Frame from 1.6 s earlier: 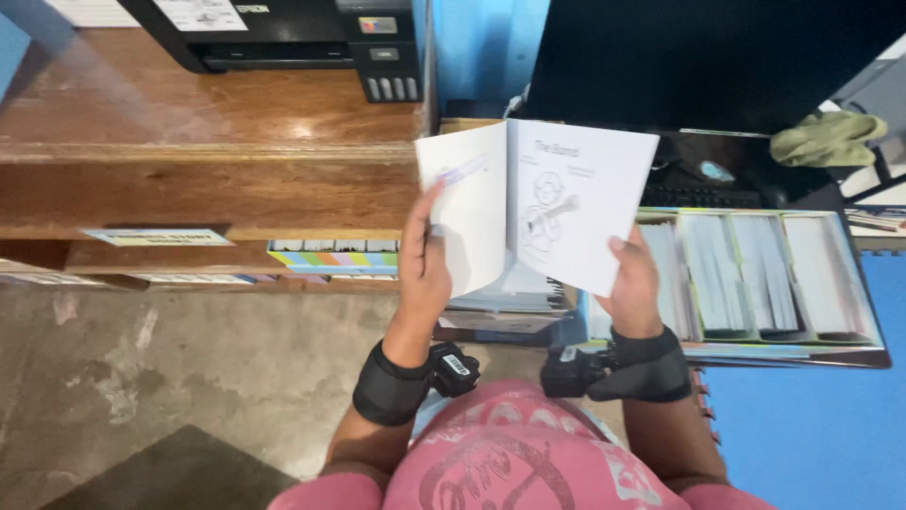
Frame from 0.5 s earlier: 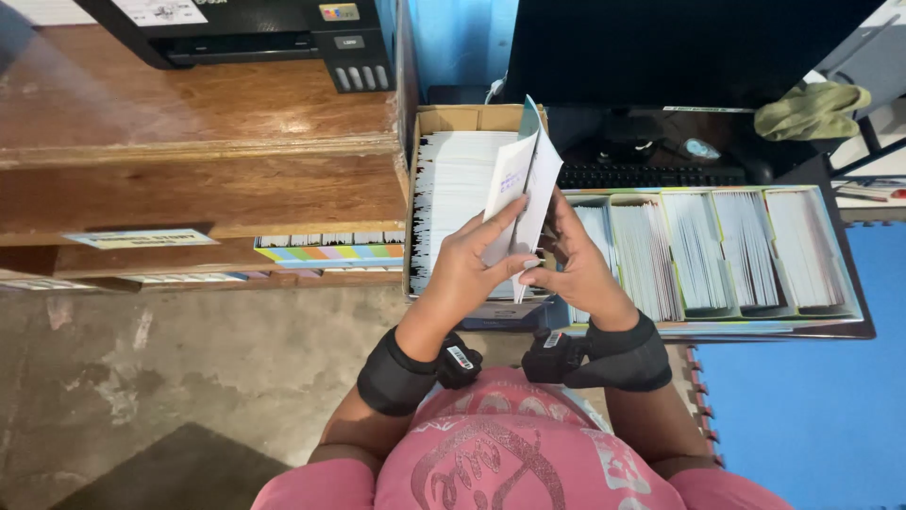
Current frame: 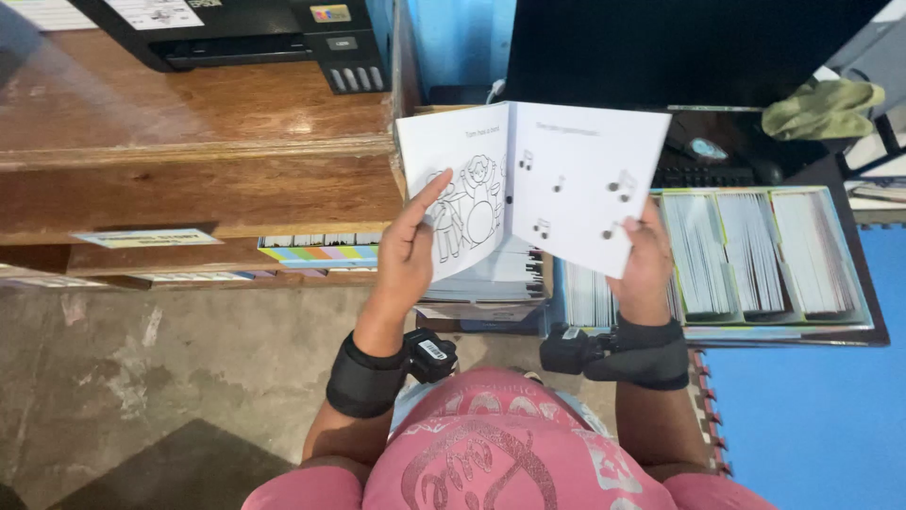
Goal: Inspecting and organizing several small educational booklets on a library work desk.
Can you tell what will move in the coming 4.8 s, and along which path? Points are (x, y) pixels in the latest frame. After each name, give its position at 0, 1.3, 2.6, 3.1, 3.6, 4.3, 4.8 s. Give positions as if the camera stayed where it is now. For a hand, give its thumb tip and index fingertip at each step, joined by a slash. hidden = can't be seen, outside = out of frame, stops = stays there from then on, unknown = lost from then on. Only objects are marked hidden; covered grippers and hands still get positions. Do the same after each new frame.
teal booklet "The Band": (518, 187) (489, 193) (502, 214) (518, 211) (614, 204) (661, 225) (620, 223)
left hand: (424, 226)/(447, 178) (431, 239)/(442, 191) (453, 235)/(472, 196) (466, 230)/(472, 192) (553, 270)/(611, 248) (568, 317)/(580, 274) (551, 319)/(563, 279)
right hand: (626, 225)/(616, 182) (567, 224)/(568, 171) (552, 239)/(563, 184) (554, 252)/(585, 182) (681, 230)/(681, 182) (687, 282)/(718, 228) (646, 275)/(670, 226)

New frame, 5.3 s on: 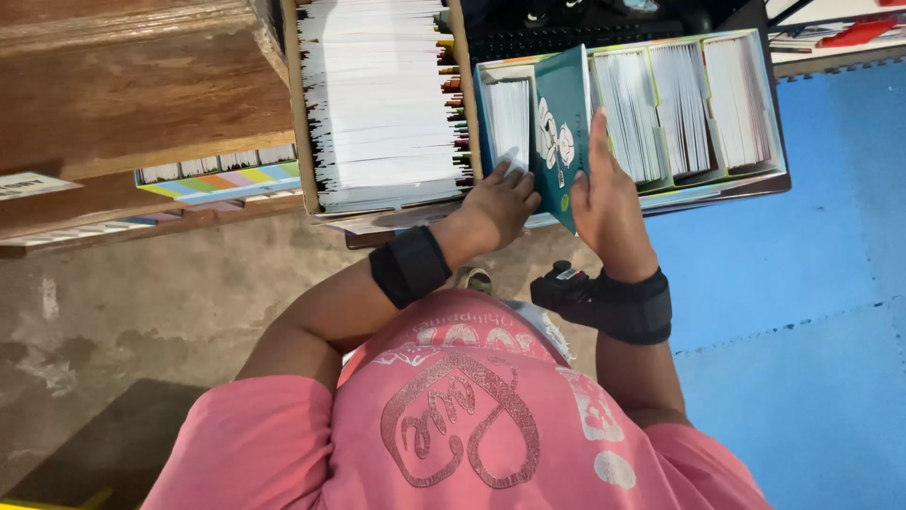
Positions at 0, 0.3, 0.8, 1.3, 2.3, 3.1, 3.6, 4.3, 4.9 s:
teal booklet "The Band": (563, 135) (557, 133) (554, 137) (554, 136) (546, 123) hidden hidden hidden hidden
left hand: (523, 235)/(534, 195) (524, 236)/(533, 198) (526, 231)/(536, 200) (525, 225)/(537, 201) (528, 235)/(541, 198) (400, 183)/(398, 188) (415, 179)/(420, 174) (428, 169)/(434, 158) (426, 171)/(431, 157)
right hand: (583, 177)/(606, 106) (576, 174)/(602, 99) (576, 187)/(598, 113) (574, 170)/(594, 97) (553, 183)/(547, 146) (472, 190)/(459, 179) (484, 172)/(472, 157) (490, 193)/(485, 167) (493, 188)/(480, 164)

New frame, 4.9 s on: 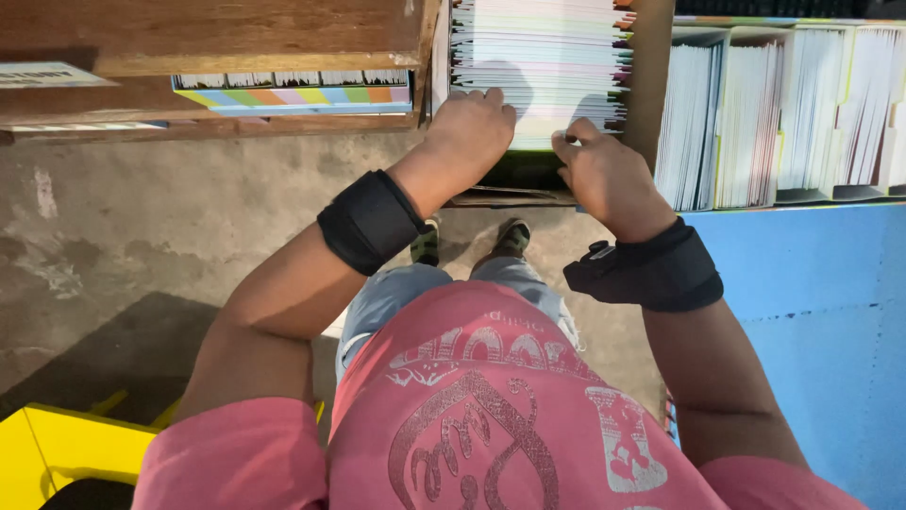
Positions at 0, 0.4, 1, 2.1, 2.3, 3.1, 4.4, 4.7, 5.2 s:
green booklet "Ang Okra ni Oban": hidden hidden hidden hidden hidden hidden (520, 56) (533, 33) (613, 25)
stack of green booklets: hidden hidden hidden (529, 135) (527, 137) (528, 123) (520, 72) (533, 50) (578, 97)
left hand: (487, 137)/(495, 121) (490, 133)/(497, 120) (487, 116)/(488, 120) (489, 113)/(492, 118) (490, 114)/(495, 116) (498, 108)/(504, 105) (472, 152)/(480, 92) (470, 97)/(493, 59) (489, 63)/(505, 34)
right hand: (565, 172)/(555, 141) (566, 161)/(554, 145) (568, 156)/(556, 141) (560, 176)/(559, 150) (560, 171)/(557, 142) (569, 172)/(550, 142) (541, 46)/outside (545, 87)/(522, 13) (773, 15)/outside

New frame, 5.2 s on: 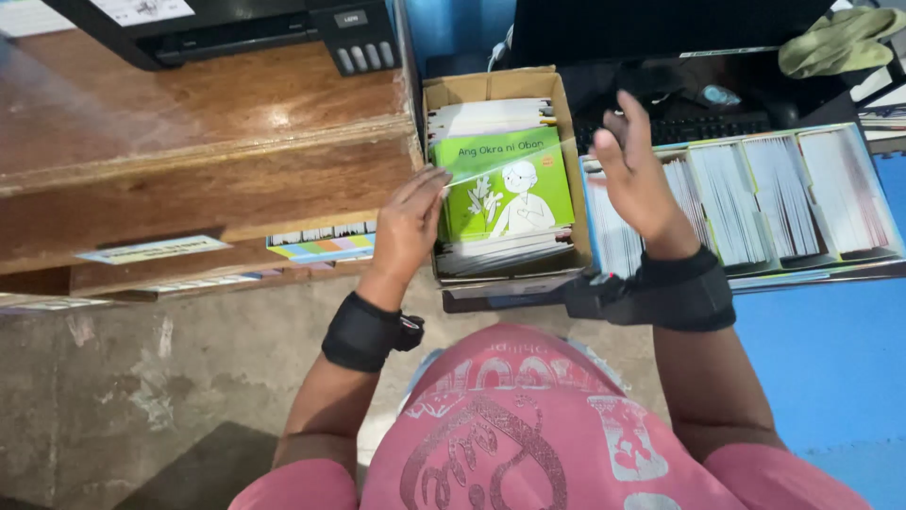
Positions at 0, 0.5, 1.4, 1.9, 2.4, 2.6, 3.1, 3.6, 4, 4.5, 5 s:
green booklet "Ang Okra ni Oban": (510, 160) (544, 161) (536, 164) (545, 181) (541, 188) (543, 166) (522, 171) (529, 189) (541, 168) (534, 186) (517, 167)
left hand: (441, 194)/(446, 176) (529, 245)/(530, 175) (378, 191)/(372, 142) (536, 251)/(550, 196) (480, 226)/(491, 158) (399, 214)/(405, 145) (475, 225)/(492, 177) (495, 222)/(499, 179) (416, 197)/(434, 150) (524, 228)/(521, 174) (362, 208)/(337, 142)
right hand: (597, 137)/(620, 94) (565, 227)/(558, 176) (698, 217)/(697, 160) (534, 266)/(564, 189) (596, 230)/(616, 164) (697, 201)/(700, 146) (564, 245)/(571, 169) (568, 238)/(574, 179) (676, 216)/(661, 175) (540, 258)/(574, 173) (684, 202)/(703, 139)

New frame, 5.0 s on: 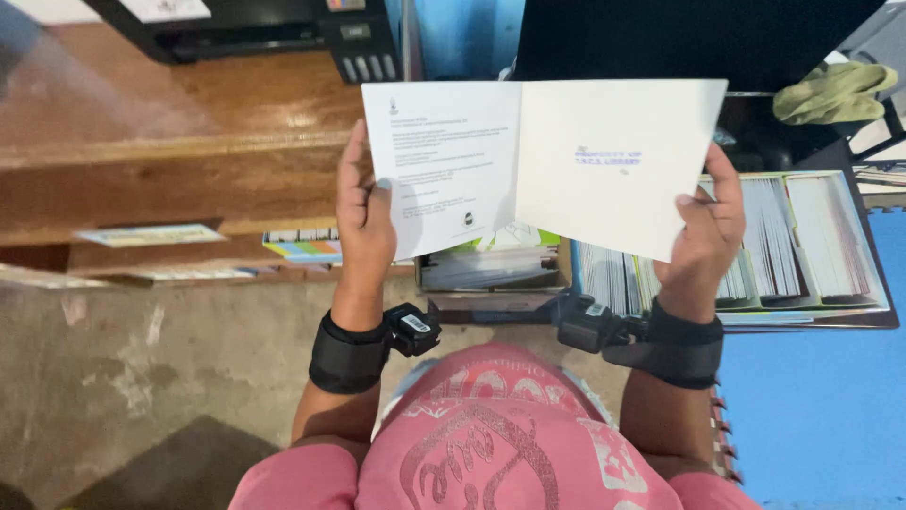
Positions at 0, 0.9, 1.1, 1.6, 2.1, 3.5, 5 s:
green booklet "Ang Okra ni Oban": (527, 163) (200, 179) (271, 208) (374, 196) (387, 193) (344, 144) (344, 144)
green booklet "Ang Okra ni Oban": (510, 237) (510, 237) (510, 237) (510, 237) (510, 237) (492, 165) (475, 165)
left hand: (380, 192)/(362, 128) (204, 249)/(204, 241) (249, 272)/(260, 261) (358, 239)/(357, 222) (367, 236)/(370, 209) (457, 208)/(467, 194) (399, 223)/(415, 186)
right hand: (683, 200)/(703, 142) (318, 230)/(316, 170) (366, 238)/(365, 208) (423, 216)/(425, 193) (419, 238)/(426, 214) (538, 215)/(551, 189) (549, 195)/(531, 184)

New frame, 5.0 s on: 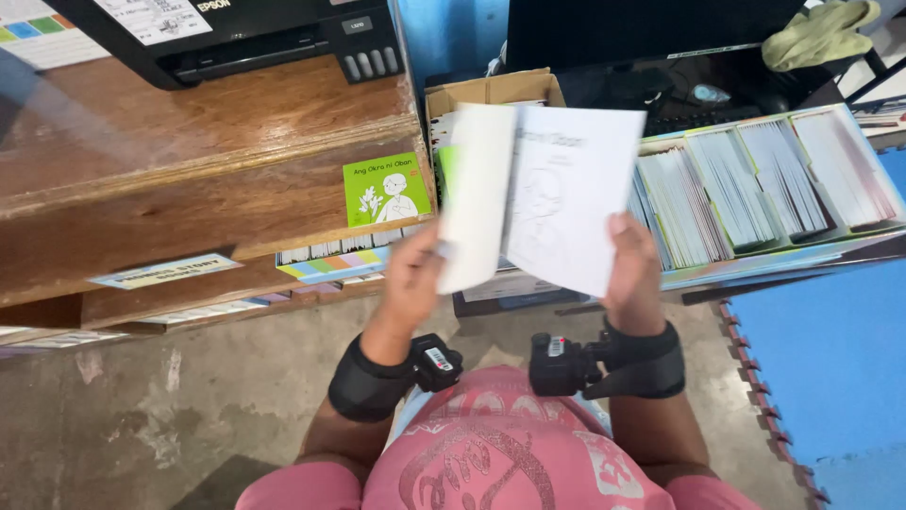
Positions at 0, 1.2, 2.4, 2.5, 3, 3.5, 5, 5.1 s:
green booklet "Ang Okra ni Oban": (524, 195) (536, 202) (533, 200) (523, 200) (539, 187) (531, 191) (423, 231) (394, 246)
left hand: (453, 262)/(467, 225) (530, 280)/(525, 206) (514, 273)/(524, 213) (530, 283)/(523, 211) (458, 251)/(459, 194) (518, 284)/(519, 217) (354, 271)/(343, 208) (336, 287)/(331, 226)
right hand: (610, 224)/(584, 210) (545, 268)/(571, 193) (547, 254)/(556, 202) (530, 265)/(550, 202) (633, 223)/(621, 192) (527, 262)/(546, 202) (475, 236)/(469, 191) (439, 260)/(423, 219)

